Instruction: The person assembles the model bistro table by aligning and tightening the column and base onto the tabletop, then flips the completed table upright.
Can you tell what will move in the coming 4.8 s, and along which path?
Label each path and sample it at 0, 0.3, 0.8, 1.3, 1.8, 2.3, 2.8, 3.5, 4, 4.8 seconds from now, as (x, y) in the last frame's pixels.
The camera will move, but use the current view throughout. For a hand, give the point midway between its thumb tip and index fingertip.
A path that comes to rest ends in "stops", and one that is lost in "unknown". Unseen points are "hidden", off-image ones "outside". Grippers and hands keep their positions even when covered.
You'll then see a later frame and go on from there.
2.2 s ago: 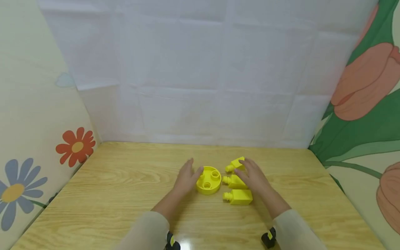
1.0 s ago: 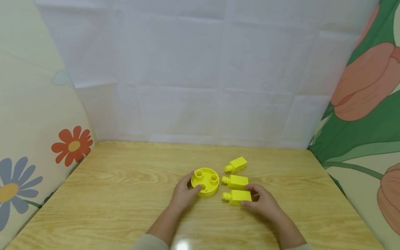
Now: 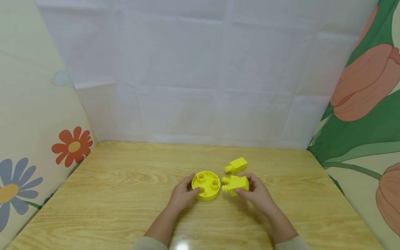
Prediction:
yellow screw-in table leg: (236, 186) (228, 178) (221, 177) (216, 179) (217, 178) (218, 178) (219, 179) (222, 182) (221, 183) (219, 186)
right hand: (224, 182) (217, 171) (204, 171) (200, 173) (201, 169) (205, 168) (211, 169) (213, 173) (213, 176) (208, 178)

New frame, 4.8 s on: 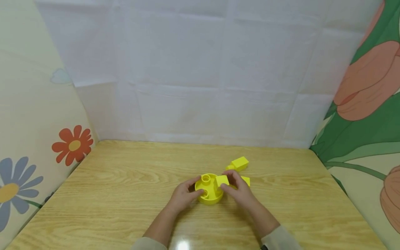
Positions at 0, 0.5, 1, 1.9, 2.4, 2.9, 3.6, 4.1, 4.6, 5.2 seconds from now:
right hand: (209, 177) (207, 178) (202, 174) (203, 173) (202, 171) (209, 170) (210, 172) (212, 174) stops

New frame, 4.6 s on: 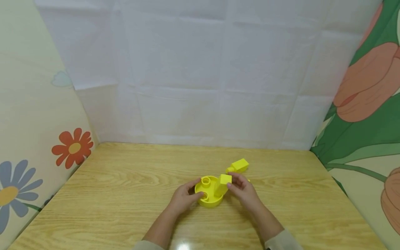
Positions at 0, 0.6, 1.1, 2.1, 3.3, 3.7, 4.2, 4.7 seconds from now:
round yellow toy tabletop: (209, 192) (209, 192) (209, 192) (210, 191) (206, 184) (206, 184) (207, 183) (211, 186)
yellow screw-in table leg: (223, 185) (223, 186) (222, 186) (224, 185) (213, 187) (205, 188) stops
left hand: (190, 184) (190, 184) (190, 184) (210, 178) (199, 183) (191, 180) stops
right hand: (214, 177) (211, 178) (211, 179) (232, 177) (229, 180) (229, 182) (227, 183) (228, 176)

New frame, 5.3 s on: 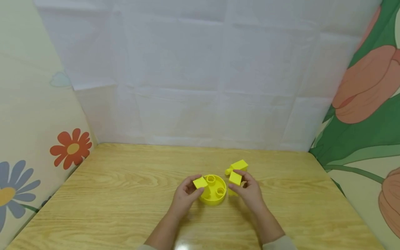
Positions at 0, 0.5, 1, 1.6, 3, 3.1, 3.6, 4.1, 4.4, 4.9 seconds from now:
yellow screw-in table leg: (234, 183) (225, 180) (219, 182) (218, 184) (218, 183) (217, 183) (220, 183) (222, 183) stops
right hand: (218, 176) (209, 172) (202, 174) (201, 176) (203, 173) (203, 172) (208, 173) (213, 173) (211, 173) (215, 177)

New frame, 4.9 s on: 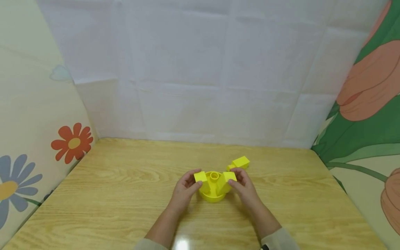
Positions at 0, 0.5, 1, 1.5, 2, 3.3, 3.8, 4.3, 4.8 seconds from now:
right hand: (217, 174) (215, 176) (211, 179) (214, 178) (205, 178) (205, 171) (207, 171) (212, 173) (213, 174)

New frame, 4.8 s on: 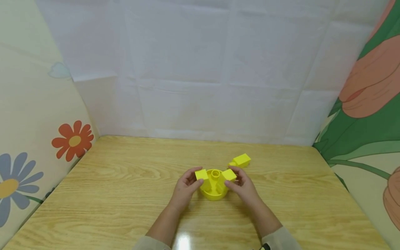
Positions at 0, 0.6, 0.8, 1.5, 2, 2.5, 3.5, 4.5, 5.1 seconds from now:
round yellow toy tabletop: (214, 185) (214, 185) (214, 185) (214, 185) (214, 185) (214, 184) (211, 179) stops
yellow screw-in table leg: (204, 180) (203, 180) (204, 180) (204, 179) (203, 180) (203, 178) (202, 167) (201, 164) (201, 161)
yellow screw-in table leg: (226, 180) (226, 183) (226, 183) (226, 183) (226, 183) (224, 183) (215, 183) (214, 181) (207, 181)
left hand: (190, 173) (190, 173) (190, 173) (190, 173) (190, 173) (187, 168) (182, 162) (202, 175) (196, 176)
right hand: (214, 172) (212, 175) (212, 175) (213, 175) (212, 176) (212, 177) (208, 178) (232, 159) (229, 159)

